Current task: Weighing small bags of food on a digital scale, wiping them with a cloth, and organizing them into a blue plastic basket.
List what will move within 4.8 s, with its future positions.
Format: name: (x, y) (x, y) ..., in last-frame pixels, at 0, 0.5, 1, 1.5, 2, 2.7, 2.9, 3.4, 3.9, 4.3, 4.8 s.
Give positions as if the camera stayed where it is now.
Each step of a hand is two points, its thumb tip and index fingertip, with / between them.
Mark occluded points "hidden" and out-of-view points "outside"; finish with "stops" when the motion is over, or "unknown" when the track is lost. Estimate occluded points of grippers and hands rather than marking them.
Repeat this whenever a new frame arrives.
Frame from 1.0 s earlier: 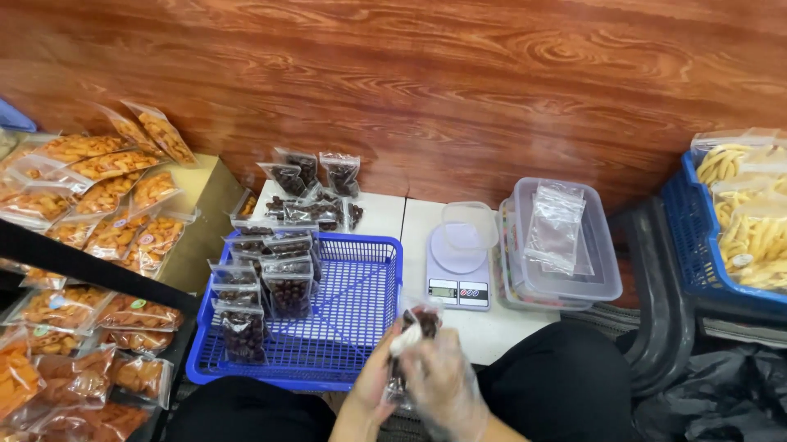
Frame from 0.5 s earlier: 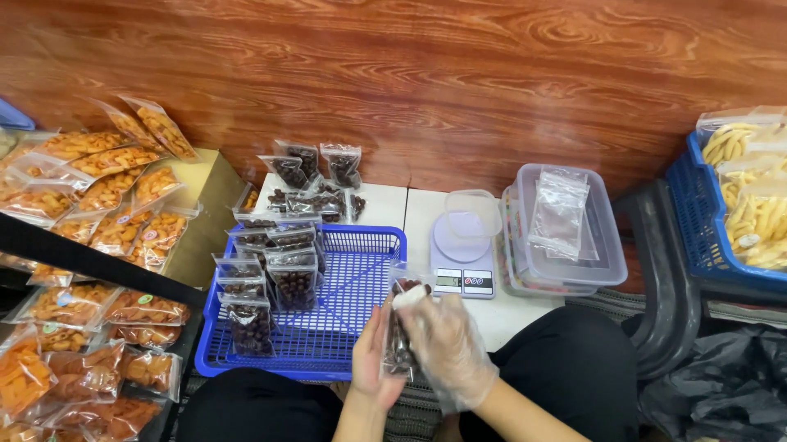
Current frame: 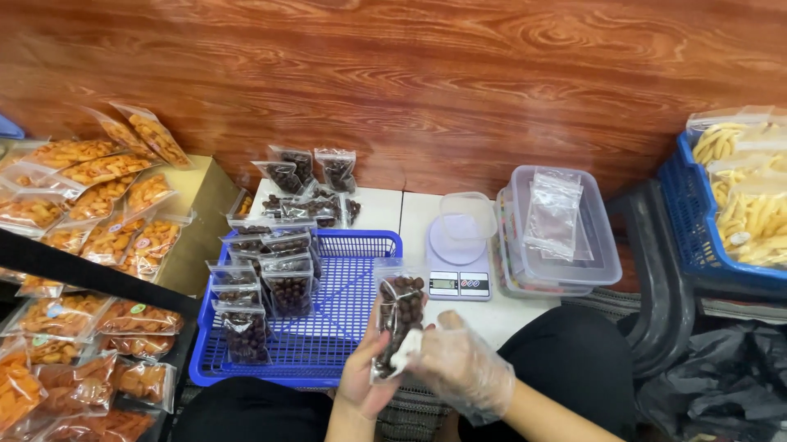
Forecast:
clear bag of dark brown balls: (396, 319) (417, 344) (421, 345) (396, 334) (397, 324) (412, 333) (404, 336) (411, 356) (399, 354) (390, 344) (382, 329)
white wiping cloth: (407, 350) (429, 290) (438, 280) (460, 319) (441, 345) (458, 324) (439, 340) (406, 315) (394, 327) (382, 315) (378, 327)
left hand: (393, 335)/(389, 289) (412, 334)/(408, 298) (414, 326)/(410, 307) (368, 314)/(400, 292) (424, 325)/(393, 285) (393, 310)/(407, 304) (414, 321)/(408, 301) (382, 315)/(408, 297) (366, 316)/(396, 286) (351, 317)/(385, 286) (345, 319)/(380, 295)
right hand: (413, 347)/(413, 355) (423, 307)/(427, 300) (426, 296)/(426, 309) (466, 295)/(456, 289) (429, 330)/(424, 334) (459, 316)/(467, 316) (451, 331)/(462, 326) (417, 317)/(408, 301) (391, 330)/(397, 317) (390, 318)/(393, 318) (390, 328)/(391, 329)

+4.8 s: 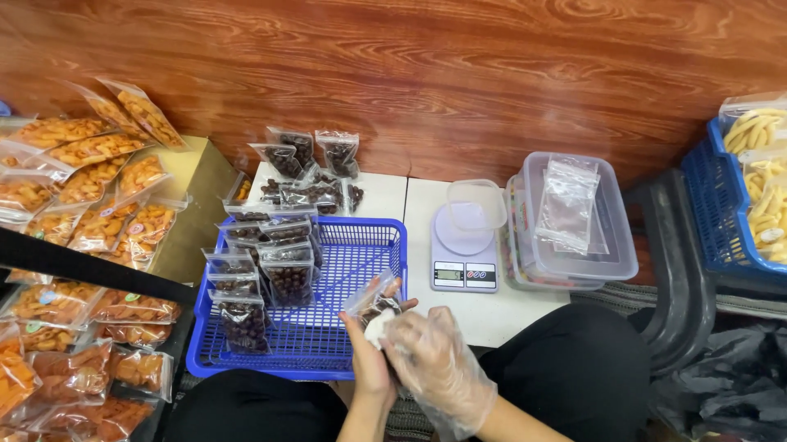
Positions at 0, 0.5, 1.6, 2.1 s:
clear bag of dark brown balls: (384, 327) (409, 351) (418, 352) (393, 329)
white wiping cloth: (380, 328) (406, 296) (418, 321) (398, 348)
left hand: (345, 316)/(382, 290) (375, 310)/(414, 292) (388, 310)/(431, 298) (387, 306)/(408, 292)
right hand: (392, 328)/(393, 330) (408, 308)/(412, 301) (420, 337)/(421, 330) (408, 345)/(408, 345)

